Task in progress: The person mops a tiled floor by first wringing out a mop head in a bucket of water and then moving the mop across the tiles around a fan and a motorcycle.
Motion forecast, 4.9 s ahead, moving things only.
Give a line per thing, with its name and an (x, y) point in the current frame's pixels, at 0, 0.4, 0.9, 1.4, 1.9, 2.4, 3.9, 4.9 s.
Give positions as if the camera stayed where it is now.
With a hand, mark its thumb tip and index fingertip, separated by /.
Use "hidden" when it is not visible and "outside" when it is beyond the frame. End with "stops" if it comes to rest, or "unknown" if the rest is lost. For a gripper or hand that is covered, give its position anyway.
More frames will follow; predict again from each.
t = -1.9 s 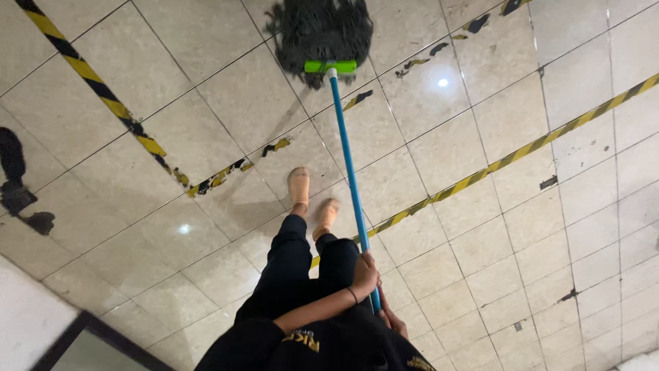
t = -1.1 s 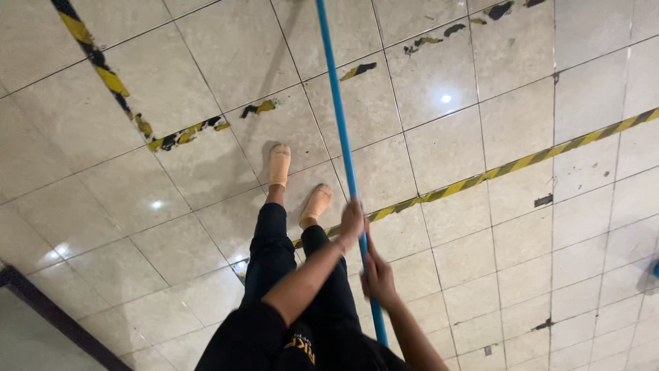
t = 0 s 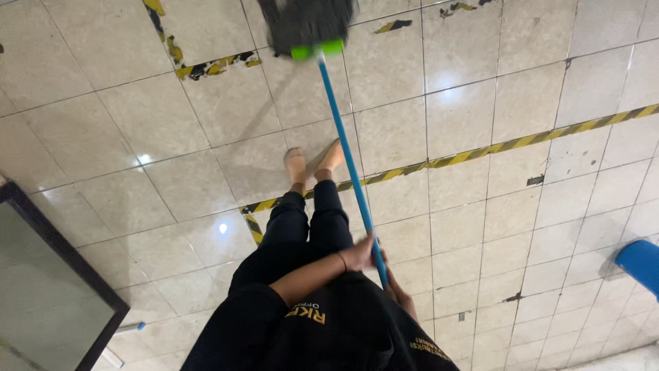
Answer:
blue-handled mop with gray head: (343, 139) (320, 107) (333, 150) (351, 179) (327, 202) (264, 204) (344, 287) (369, 310)
left hand: (375, 224)/(383, 238) (338, 165)/(347, 178) (367, 214)/(363, 213) (381, 226)/(372, 220) (373, 256)/(369, 256) (307, 233)/(309, 232) (386, 326)/(388, 329) (391, 363)/(389, 363)
right hand: (389, 284)/(391, 267) (350, 223)/(350, 203) (370, 259)/(370, 243) (386, 280)/(384, 262) (386, 314)/(380, 296) (323, 287)/(316, 269) outside/(395, 362) outside

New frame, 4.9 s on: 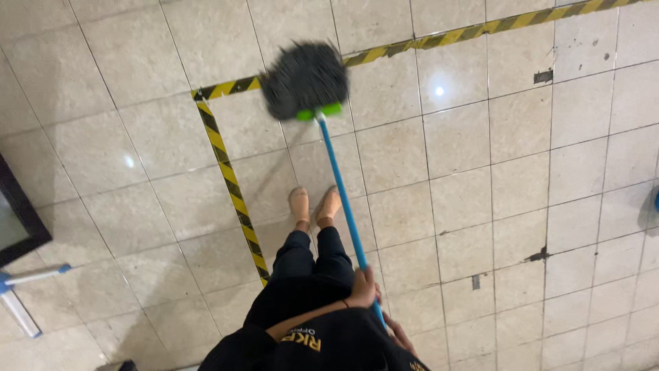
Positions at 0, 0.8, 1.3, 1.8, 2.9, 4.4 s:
blue-handled mop with gray head: (339, 183) (329, 164) (353, 228) (338, 236) (325, 229) (422, 310)
left hand: (372, 260)/(370, 267) (356, 212)/(359, 227) (381, 246)/(392, 262) (374, 255)/(378, 263) (369, 241)/(371, 246) (474, 314)/(489, 323)
right hand: (383, 320)/(378, 302) (370, 275)/(366, 261) (410, 310)/(400, 296) (403, 322)/(396, 305) (409, 300)/(400, 281) outside/(520, 358)

